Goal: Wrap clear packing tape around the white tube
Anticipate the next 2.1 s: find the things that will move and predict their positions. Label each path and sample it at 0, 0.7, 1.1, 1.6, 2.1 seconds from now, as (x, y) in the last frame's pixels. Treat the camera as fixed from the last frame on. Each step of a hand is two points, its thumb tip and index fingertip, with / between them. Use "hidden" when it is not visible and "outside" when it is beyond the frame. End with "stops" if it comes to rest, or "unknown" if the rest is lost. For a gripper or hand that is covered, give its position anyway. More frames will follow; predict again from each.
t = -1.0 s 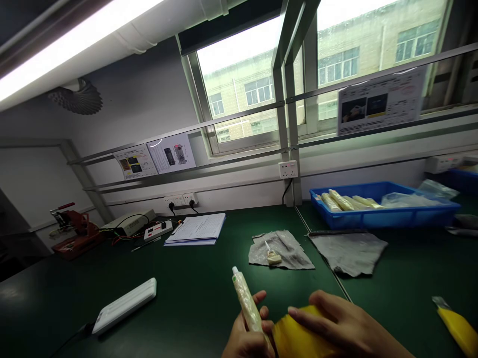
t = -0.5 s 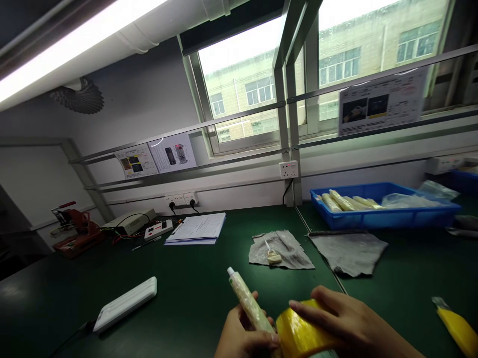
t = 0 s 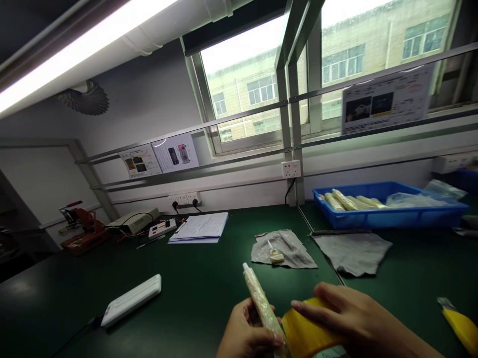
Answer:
white tube: (264, 308) (264, 311) (272, 316) (268, 309) (275, 316)
yellowish roll of clear packing tape: (312, 331) (324, 327) (327, 323) stops
left hand: (280, 343)/(268, 302) (276, 344)/(266, 292) (277, 356)/(273, 294) (295, 331)/(273, 301) (289, 322)/(284, 307)
right hand: (327, 324)/(292, 301) (343, 317)/(296, 301) (347, 319)/(299, 298) (339, 320)/(299, 297) (343, 321)/(299, 297)

